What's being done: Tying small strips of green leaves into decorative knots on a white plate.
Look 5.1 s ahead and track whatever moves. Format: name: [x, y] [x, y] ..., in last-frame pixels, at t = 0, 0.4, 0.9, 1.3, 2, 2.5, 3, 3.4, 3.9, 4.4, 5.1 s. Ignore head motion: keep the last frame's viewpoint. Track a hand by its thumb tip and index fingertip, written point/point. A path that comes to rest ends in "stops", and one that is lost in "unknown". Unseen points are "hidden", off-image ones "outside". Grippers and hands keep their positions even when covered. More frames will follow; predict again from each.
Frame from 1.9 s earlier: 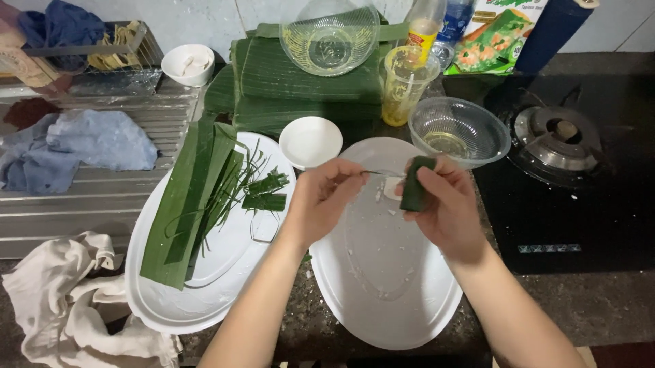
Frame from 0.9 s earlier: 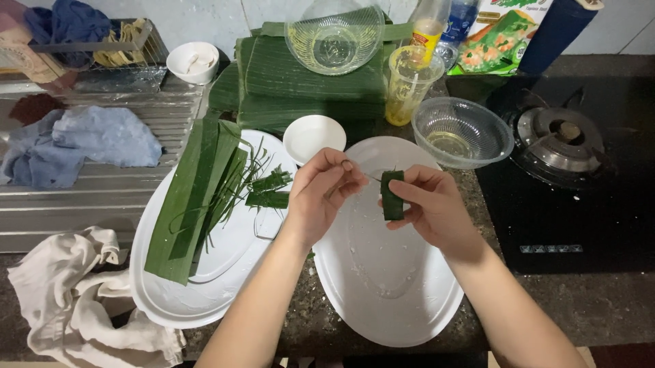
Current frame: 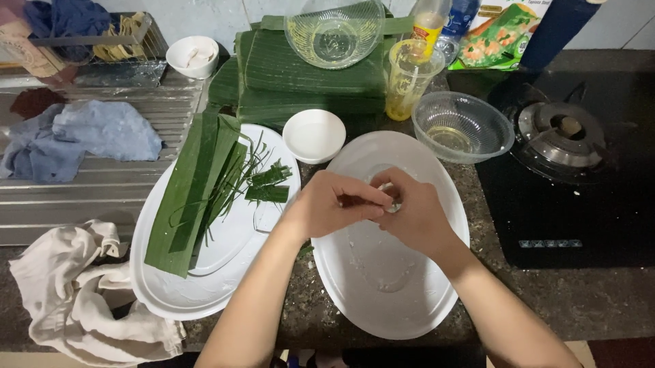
folded green leaf packet: [391, 204] [361, 213] [356, 208] [381, 189] [381, 200] [376, 211] [361, 206] [361, 204] [367, 182] [363, 168] [378, 175]
thin green leaf strip: [382, 188] [378, 176] [371, 175] [365, 175] [365, 179] [364, 182] [363, 184] [356, 177] [350, 172] [373, 179] [387, 179]
left hand: [374, 212]/[387, 200] [374, 195]/[369, 184] [377, 189]/[361, 181] [369, 176]/[351, 165] [375, 187]/[371, 178] [373, 194]/[374, 186] [364, 195]/[366, 180] [370, 193]/[362, 178] [365, 182]/[355, 170] [361, 169]/[347, 163] [379, 178]/[365, 175]
right hand: [369, 209]/[375, 189] [359, 220]/[370, 184] [361, 216]/[370, 183] [381, 183]/[387, 177] [377, 188]/[379, 181] [370, 204]/[373, 191] [368, 209]/[368, 201] [368, 206]/[374, 201] [372, 184]/[377, 190] [376, 183]/[380, 177] [398, 178]/[408, 186]

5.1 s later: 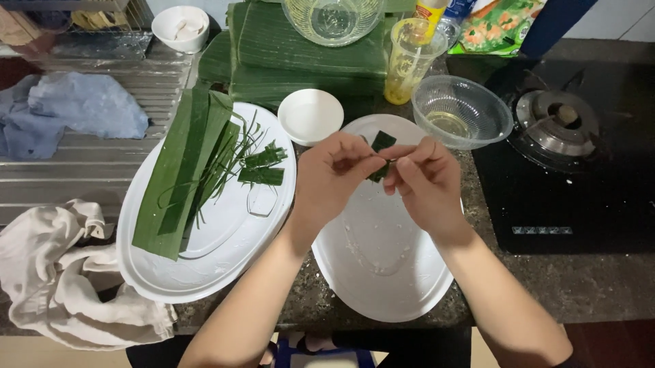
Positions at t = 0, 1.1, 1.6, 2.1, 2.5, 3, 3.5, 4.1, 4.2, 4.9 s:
folded green leaf packet: [381, 155] [385, 152] [380, 174] [375, 180] [378, 186] [376, 163] [378, 160] [386, 152] stops
left hand: [381, 159]/[367, 156] [387, 175]/[392, 157] [379, 167]/[389, 171] [382, 169]/[388, 170] [386, 177]/[394, 180] [375, 154]/[379, 157] [376, 163]/[379, 159] [379, 166]/[385, 157] [379, 165]/[387, 158] [373, 164]/[382, 164]
right hand: [401, 159]/[411, 167] [384, 171]/[390, 168] [376, 190]/[377, 149] [390, 167]/[380, 165] [388, 167]/[378, 173] [389, 167]/[386, 174] stops

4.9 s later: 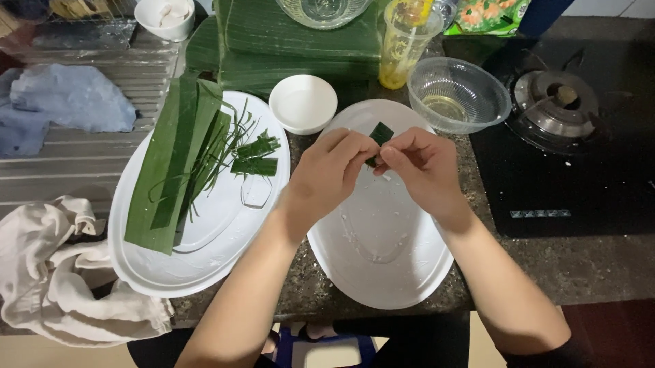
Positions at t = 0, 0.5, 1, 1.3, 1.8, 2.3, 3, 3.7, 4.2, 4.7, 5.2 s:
folded green leaf packet: [379, 141] [379, 144] [379, 151] [375, 147] [377, 159] [375, 161] [368, 149] [376, 165] [390, 157] [395, 149] [391, 142]
thin green leaf strip: hidden [382, 155] [390, 155] [388, 156] [385, 156] [383, 156] [377, 153] [382, 153] [403, 147] [409, 139] [377, 132]
left hand: [367, 150]/[376, 150] [369, 149]/[373, 151] [372, 148]/[381, 151] [381, 158]/[385, 148] [371, 150]/[376, 155] [371, 148]/[377, 151] [373, 150]/[379, 160] [359, 147]/[370, 155] [364, 148]/[370, 151] [354, 144]/[360, 143] [345, 134]/[350, 139]
right hand: [382, 150]/[380, 155] [392, 143]/[389, 149] [397, 142]/[394, 147] [394, 143]/[391, 148] [393, 145]/[390, 150] [393, 147]/[386, 150] [388, 147]/[384, 155] [399, 146]/[392, 154] [421, 134]/[422, 149] [435, 132]/[427, 137] [434, 130]/[424, 132]

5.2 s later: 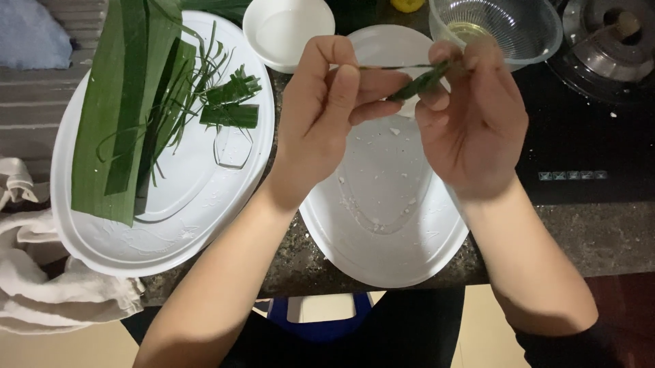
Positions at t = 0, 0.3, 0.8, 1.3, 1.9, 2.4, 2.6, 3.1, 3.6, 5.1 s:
folded green leaf packet: [420, 83] [414, 80] [427, 93] [425, 96] [408, 89] [414, 104] [418, 108] [417, 111] [417, 114] [409, 112]
thin green leaf strip: [399, 67] [382, 57] [394, 64] [403, 62] [451, 72] [445, 52] [450, 67] [456, 70] [440, 82] hidden
left hand: [351, 70]/[358, 78] [345, 58]/[353, 71] [358, 68]/[367, 79] [362, 70]/[364, 82] [372, 71]/[366, 85] [401, 106]/[382, 86] [404, 110]/[397, 93] [403, 114]/[394, 85] [400, 111]/[394, 109] [393, 105]/[395, 107]
right hand: [484, 65]/[470, 68] [456, 64]/[455, 89] [440, 105]/[432, 78] [445, 105]/[440, 59] [419, 94]/[430, 51] [425, 103]/[427, 101] [429, 103]/[436, 94] [425, 112]/[434, 112] [421, 114]/[449, 72] [414, 115]/[430, 104]

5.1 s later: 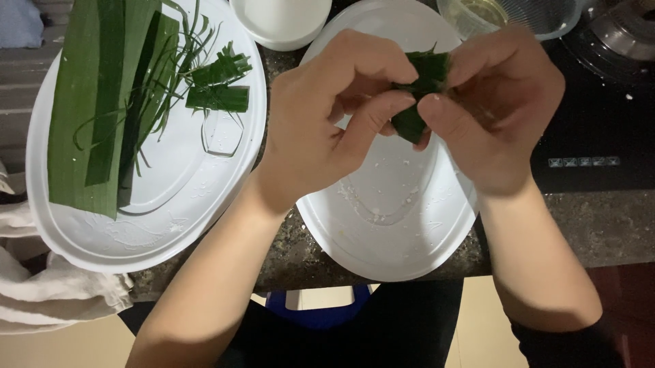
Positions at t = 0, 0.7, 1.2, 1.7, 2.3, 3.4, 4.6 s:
folded green leaf packet: [420, 94] [421, 87] [426, 88] [450, 93] [414, 111] [407, 98] [411, 79]
thin green leaf strip: hidden [459, 71] [456, 51] [437, 73] [416, 97] [403, 83] [434, 69]
left hand: [402, 86]/[405, 87] [401, 88]/[404, 63] [399, 89]/[392, 71] [397, 160]/[425, 52] [392, 87]/[404, 87] [361, 60]/[374, 68] [359, 50]/[380, 60]
right hand: [426, 98]/[444, 84] [444, 95]/[456, 87] [433, 93]/[443, 97] [458, 79]/[467, 98] [432, 98]/[452, 116] [460, 102]/[458, 109] [496, 71]/[496, 82]

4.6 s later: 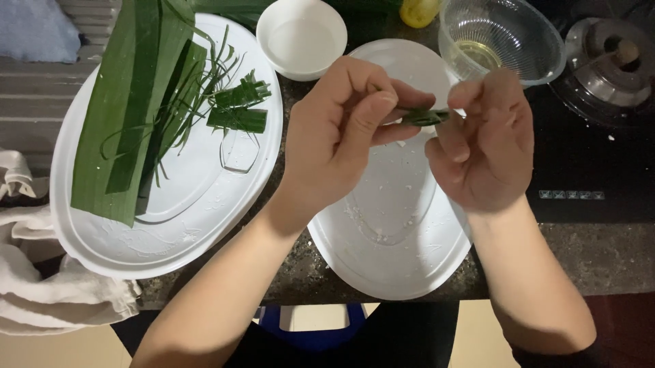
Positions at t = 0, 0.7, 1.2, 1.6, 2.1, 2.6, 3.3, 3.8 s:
folded green leaf packet: [423, 118] [410, 145] [403, 154] [415, 146] [426, 151] [428, 169] [401, 164] [393, 160]
thin green leaf strip: [442, 110] [422, 111] [425, 116] hidden hidden hidden hidden hidden
left hand: [384, 95]/[399, 102] [396, 106]/[406, 111] [407, 116]/[413, 114] [410, 135]/[436, 114] [398, 171]/[415, 140] [420, 160]/[437, 148] [424, 152]/[430, 136] [410, 126]/[419, 140]
right hand: [492, 115]/[492, 123] [446, 127]/[444, 142] [442, 126]/[439, 125] [465, 125]/[443, 120] [485, 122]/[482, 99] [485, 134]/[491, 114] [436, 144]/[433, 94] [433, 136]/[422, 133]

